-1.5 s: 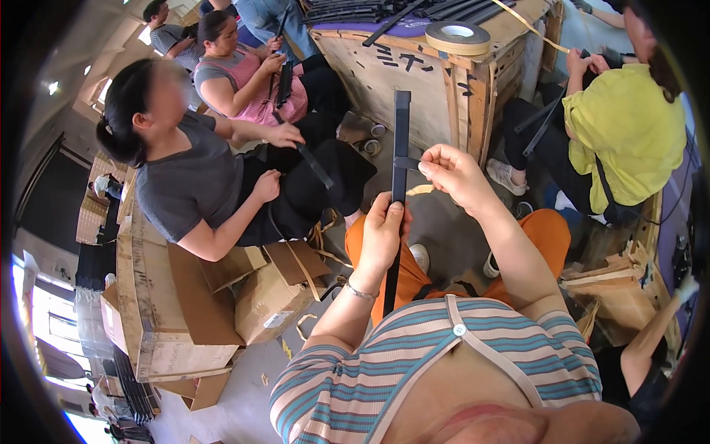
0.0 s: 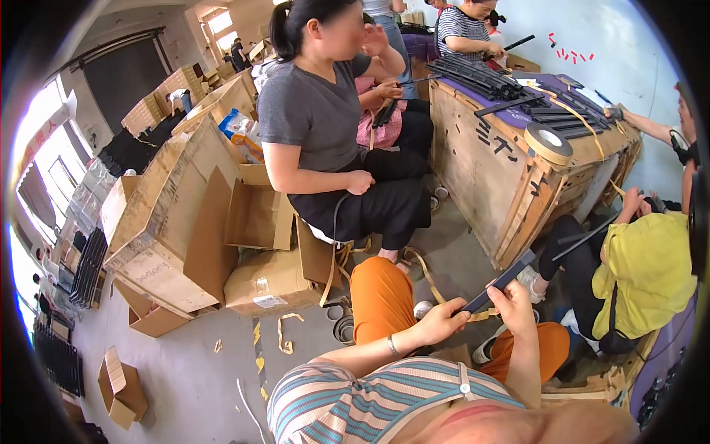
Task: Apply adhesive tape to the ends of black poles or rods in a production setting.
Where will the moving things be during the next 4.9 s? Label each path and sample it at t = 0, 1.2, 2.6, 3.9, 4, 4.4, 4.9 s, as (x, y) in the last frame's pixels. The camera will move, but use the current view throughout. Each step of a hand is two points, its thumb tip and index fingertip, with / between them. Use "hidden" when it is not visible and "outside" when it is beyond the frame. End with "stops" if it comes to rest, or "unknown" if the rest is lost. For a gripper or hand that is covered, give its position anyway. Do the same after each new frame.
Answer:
long black rod: (466, 311) (451, 274) (470, 275) (463, 269) (464, 270) (464, 272) (459, 269)
black tape strip with yellow backing: (496, 301) (486, 270) (497, 272) (501, 271) (501, 273) (491, 271) (486, 263)
left hand: (469, 314)/(466, 318) (455, 279)/(451, 271) (465, 274)/(470, 285) (461, 257)/(461, 282) (461, 258)/(461, 284) (463, 262)/(464, 284) (460, 262)/(459, 280)
right hand: (490, 289)/(490, 288) (483, 267)/(485, 270) (495, 267)/(499, 275) (497, 269)/(508, 283) (497, 269)/(509, 283) (490, 269)/(495, 261) (478, 262)/(479, 252)

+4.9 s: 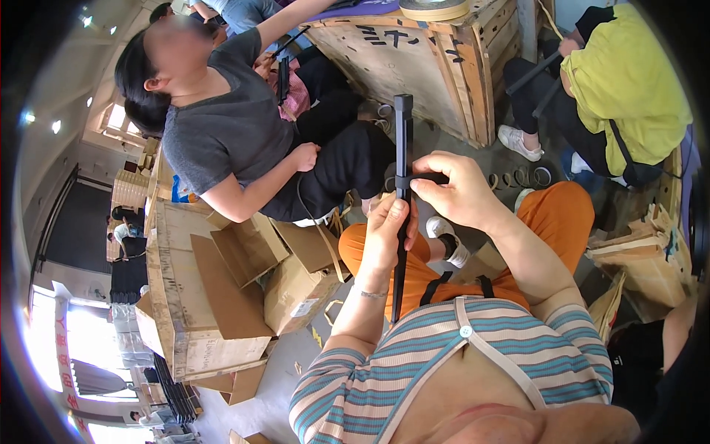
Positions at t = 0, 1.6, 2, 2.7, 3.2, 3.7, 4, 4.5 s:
long black rod: (403, 202) (392, 202) (401, 208) (411, 208) (415, 208) (414, 209) (378, 199) (378, 203)
black tape strip with yellow backing: (428, 179) (408, 144) (413, 162) (416, 198) (433, 207) (428, 202) (409, 202) (415, 219)
left hand: (396, 197)/(414, 211) (376, 196)/(407, 215) (388, 202)/(416, 222) (439, 212)/(425, 209) (433, 213)/(422, 219) (433, 217)/(425, 215) (388, 190)/(398, 200) (394, 200)/(394, 211)
right hand: (416, 184)/(415, 171) (401, 173)/(398, 130) (397, 181)/(396, 139) (420, 218)/(415, 172) (436, 191)/(419, 183) (432, 205)/(420, 187) (415, 211)/(397, 191) (422, 228)/(418, 226)

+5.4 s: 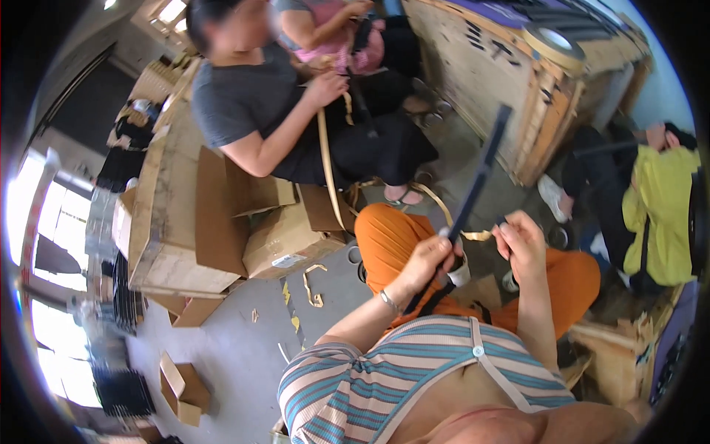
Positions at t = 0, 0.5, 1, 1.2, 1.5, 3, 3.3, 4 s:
long black rod: (458, 225) (462, 192) (463, 195) (466, 195) (467, 193) hidden (469, 193) (476, 203)
black tape strip with yellow backing: (497, 228) (486, 196) (485, 196) (484, 195) (482, 195) (479, 197) (482, 196) (488, 209)
left hand: (447, 238)/(457, 251) (449, 216)/(458, 233) stops
right hand: (504, 226)/(502, 231) (487, 197)/(491, 197) (479, 192)/(487, 195) (478, 192)/(486, 195) (476, 194)/(483, 197) (473, 195)/(480, 196) (474, 193)/(482, 196) (478, 203)/(482, 205)

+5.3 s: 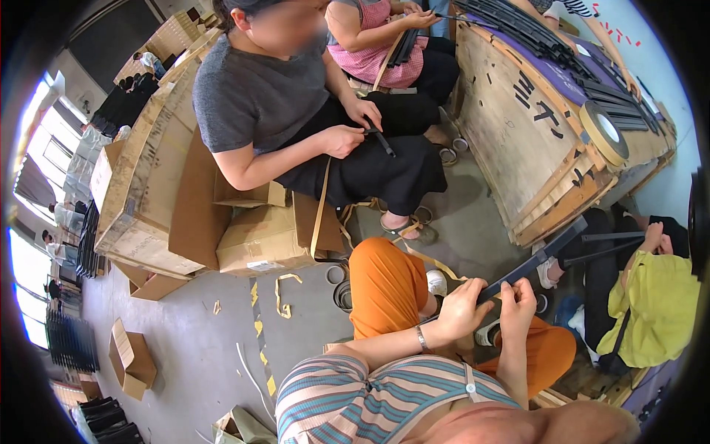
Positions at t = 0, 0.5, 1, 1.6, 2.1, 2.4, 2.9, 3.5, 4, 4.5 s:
long black rod: (496, 287) (503, 287) (505, 287) (524, 296) (516, 291) (524, 297) (517, 293) (513, 290) stops
black tape strip with yellow backing: (509, 293) (516, 300) (519, 312) (530, 320) (528, 328) (527, 333) (518, 324) (514, 322) (523, 293) (526, 307)
left hand: (490, 302)/(485, 286) (492, 304)/(488, 287) (491, 305)/(489, 291) (505, 309)/(505, 320) (503, 301)/(501, 310) (505, 312)/(502, 324) (504, 307)/(497, 318) (500, 306)/(489, 318) (502, 290)/(495, 321) (495, 287)/(494, 315)
right hand: (505, 284)/(506, 287) (510, 296)/(515, 297) (516, 312)/(523, 318) (528, 317)/(529, 314) (524, 326)/(528, 334) (523, 329)/(528, 337) (515, 320)/(515, 314) (511, 313)/(514, 315) (530, 287)/(525, 284) (515, 301)/(520, 288)

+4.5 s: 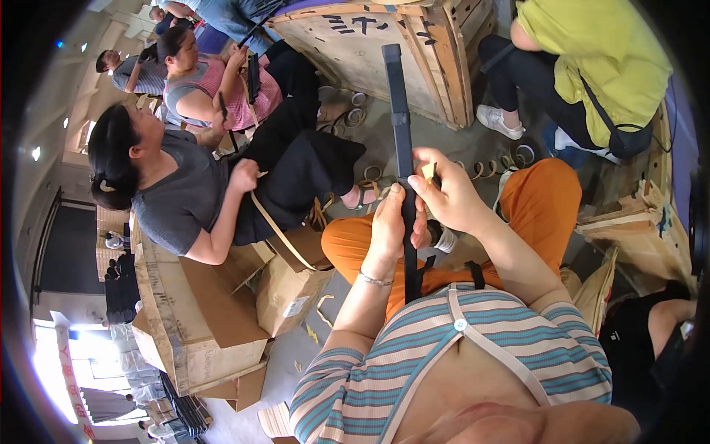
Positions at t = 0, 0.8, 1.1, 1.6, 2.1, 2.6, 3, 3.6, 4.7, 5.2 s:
long black rod: (406, 176) (375, 155) (369, 157) (395, 191) (396, 190) (396, 188) (397, 186) (399, 186) (393, 185) (400, 186)
black tape strip with yellow backing: (433, 174) (416, 200) (410, 207) (417, 202) (422, 206) (421, 208) (421, 208) (428, 211) (427, 208) (423, 213)
left hand: (392, 183)/(420, 204) (411, 201)/(407, 204) (403, 204)/(400, 205) (401, 226)/(412, 219) (402, 223)/(414, 217) (404, 223)/(413, 218) (402, 219)/(414, 223) (394, 210)/(418, 223) (388, 208)/(414, 223) (392, 209)/(418, 230)
right hand: (413, 180)/(412, 166) (424, 211)/(426, 189) (414, 215)/(416, 213) (416, 203)/(424, 202) (412, 208)/(421, 208) (408, 211)/(419, 214) (407, 211)/(420, 216) (421, 212)/(437, 214) (420, 211)/(448, 200) (416, 214)/(420, 212)

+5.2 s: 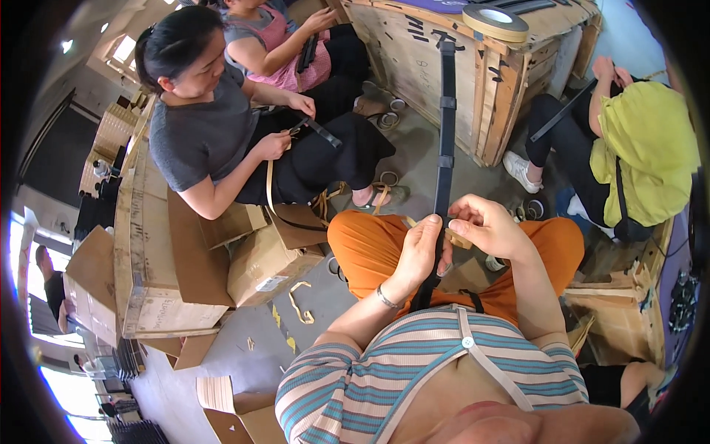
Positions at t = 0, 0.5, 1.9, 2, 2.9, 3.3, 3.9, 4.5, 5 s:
long black rod: (443, 194) (449, 183) (452, 162) (455, 163) (413, 139) (422, 143) (419, 145) (424, 154) (428, 152)
black tape strip with yellow backing: (457, 225) (456, 223) (463, 195) (467, 196) (443, 181) (451, 188) (456, 192) (452, 199) (442, 202)
left hand: (429, 212)/(446, 240) (437, 212)/(450, 235) (440, 215)/(426, 221) (444, 215)/(429, 219) (410, 198)/(409, 202) (407, 203)/(415, 210) (410, 197)/(415, 196) (404, 203)/(426, 214) (413, 204)/(428, 211)
right hand: (451, 224)/(454, 224) (451, 217)/(459, 218) (454, 191)/(455, 196) (458, 190)/(458, 195) (443, 182)/(450, 190) (449, 188)/(459, 197) (457, 195)/(468, 203) (451, 199)/(466, 209) (435, 203)/(435, 184)

